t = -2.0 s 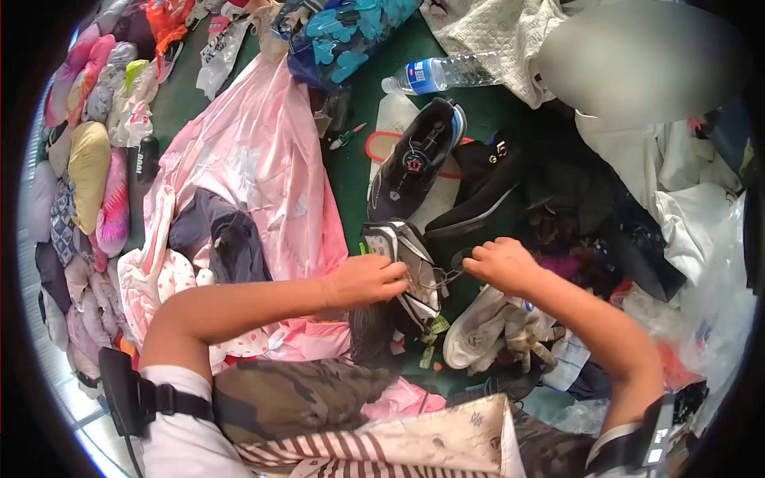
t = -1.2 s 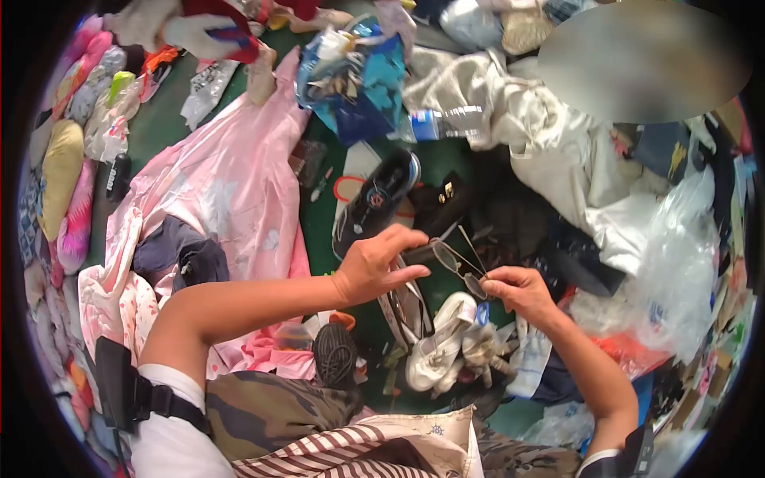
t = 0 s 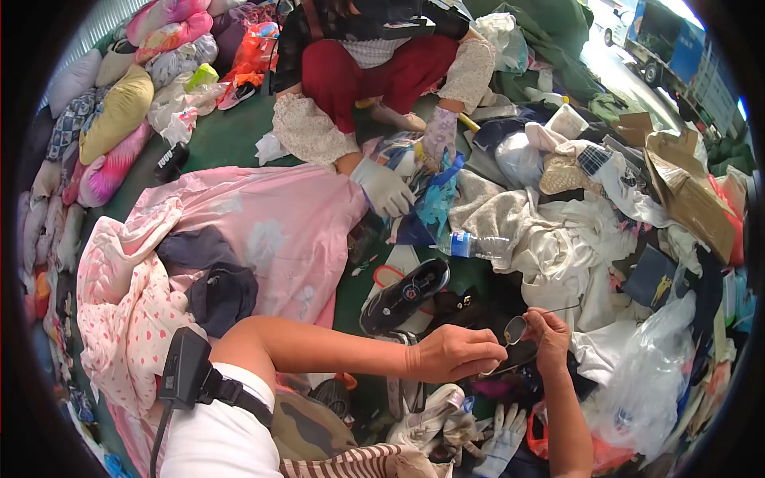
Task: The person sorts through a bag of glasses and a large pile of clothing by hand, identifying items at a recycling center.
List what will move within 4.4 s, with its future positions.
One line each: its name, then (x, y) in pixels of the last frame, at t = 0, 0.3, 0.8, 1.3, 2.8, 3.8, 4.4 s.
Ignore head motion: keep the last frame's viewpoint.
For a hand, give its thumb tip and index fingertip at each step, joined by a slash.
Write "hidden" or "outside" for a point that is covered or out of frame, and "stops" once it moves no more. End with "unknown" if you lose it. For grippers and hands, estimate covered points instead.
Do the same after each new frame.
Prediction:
metal-framed glasses with rounded tinted lenses: (508, 344) (497, 369) (502, 358) (544, 305) hidden hidden hidden
left hand: (490, 365)/(504, 355) (503, 327)/(514, 302) (507, 324)/(511, 323) (520, 292)/(533, 280) outside unknown
right hand: (535, 311)/(531, 309) (510, 322)/(505, 320) (500, 332)/(488, 327) (572, 314)/(580, 303) unknown

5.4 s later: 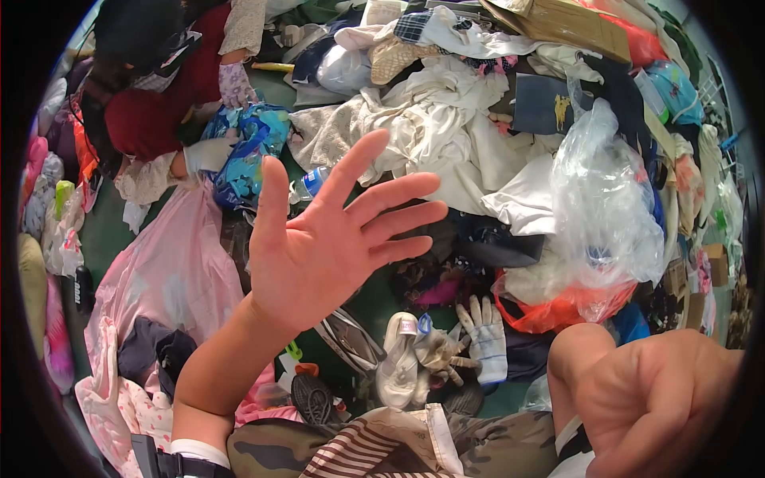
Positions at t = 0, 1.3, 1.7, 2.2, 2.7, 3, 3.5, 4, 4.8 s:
metal-framed glasses with rounded tinted lenses: hidden outside (650, 397) hidden hidden hidden hidden hidden hidden
left hand: (268, 156)/(378, 133) (106, 424)/(127, 416) unknown

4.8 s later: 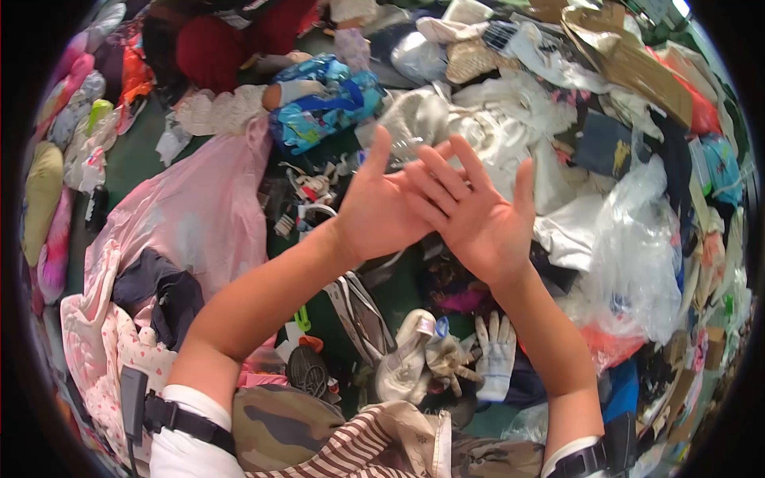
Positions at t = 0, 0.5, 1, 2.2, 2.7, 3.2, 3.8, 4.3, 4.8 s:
metal-framed glasses with rounded tinted lenses: hidden hidden hidden outside (493, 298) (460, 264) (635, 317) (646, 320) hidden
black and white zippered pouch: (360, 317) (360, 317) (360, 317) (360, 317) (360, 317) (360, 317) (360, 317) (360, 317) (368, 329)
large clear plastic bag: (632, 253) (632, 253) (632, 253) (632, 253) (632, 253) (632, 253) (632, 253) (632, 253) (646, 290)
left hand: (380, 128)/(464, 147) (311, 90)/(411, 90) (264, 163)/(455, 82) unknown
right hand: (533, 164)/(454, 139) (676, 214)/(613, 156) unknown

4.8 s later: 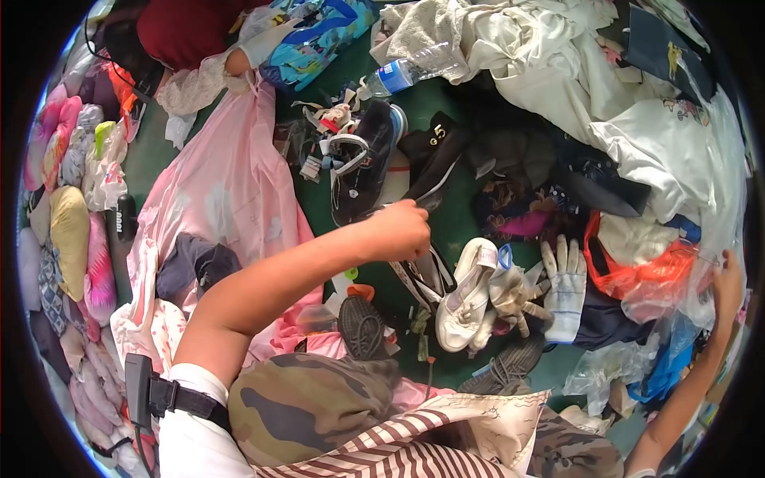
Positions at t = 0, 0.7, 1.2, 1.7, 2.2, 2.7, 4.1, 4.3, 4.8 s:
gold-framed rectangular glasses: hidden hidden hidden hidden hidden (444, 237) (443, 225) (453, 220) (488, 186)
black and white zippered pouch: (421, 270) (424, 241) (426, 242) (422, 249) (422, 240) (414, 239) (433, 252) (433, 252) (438, 243)
left hand: (410, 255)/(407, 251) (408, 247)/(408, 241) (415, 248)/(410, 242) (394, 258)/(385, 229) (388, 236)/(390, 230) (381, 238)/(378, 235) (447, 217)/(443, 202) (447, 223)/(450, 215) (445, 232)/(447, 222)
right hand: (722, 265)/(729, 250) (463, 283)/(461, 273) (447, 253)/(449, 243) (451, 257)/(452, 253) (437, 249)/(425, 238) (445, 250)/(444, 234) (454, 218)/(457, 210) (467, 205)/(468, 197) (488, 196)/(478, 186)

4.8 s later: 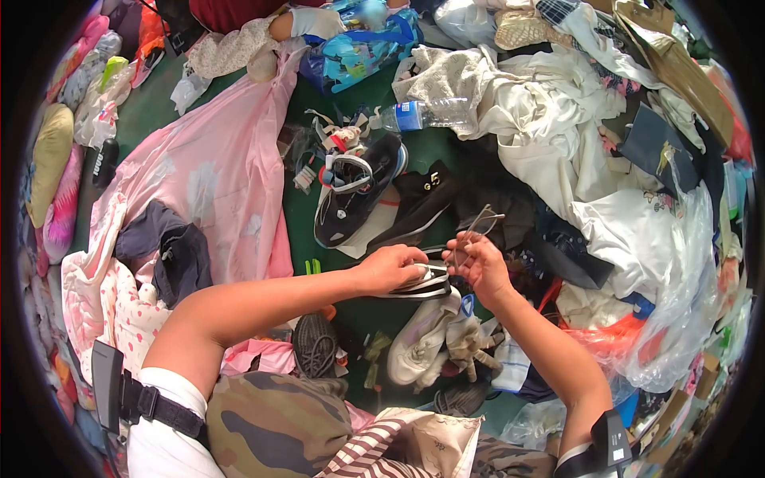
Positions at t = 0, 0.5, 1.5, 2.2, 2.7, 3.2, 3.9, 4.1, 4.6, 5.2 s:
gold-framed rectangular glasses: (471, 239) (448, 246) (451, 250) (450, 242) (424, 228) (432, 255) (445, 235) (456, 224) (650, 259) hidden
black and white zippered pouch: (416, 280) (394, 284) stops
left hand: (423, 271)/(425, 263) (429, 243)/(442, 239) (431, 241)/(438, 234) (451, 251)/(455, 221) (414, 227)/(435, 220) (438, 223)/(444, 233) (439, 215)/(439, 209) (433, 182)/(435, 178) unknown
right hand: (469, 248)/(461, 236) (464, 269)/(440, 269) (472, 257)/(471, 250) (458, 256)/(462, 252) (493, 262)/(470, 234) (480, 247)/(477, 234) (494, 230)/(492, 219) (508, 223)/(508, 213) (692, 275)/(703, 247) unknown

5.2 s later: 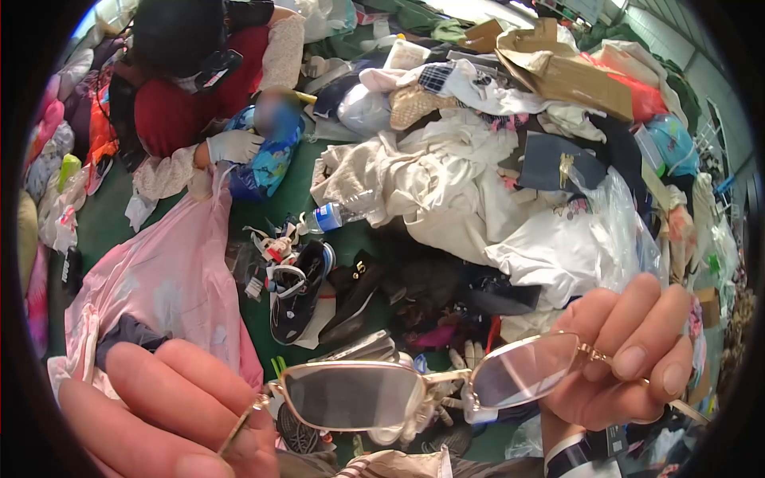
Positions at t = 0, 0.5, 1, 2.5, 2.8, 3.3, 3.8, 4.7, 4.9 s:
gold-framed rectangular glasses: (445, 380) (595, 471) hidden hidden hidden hidden hidden hidden hidden

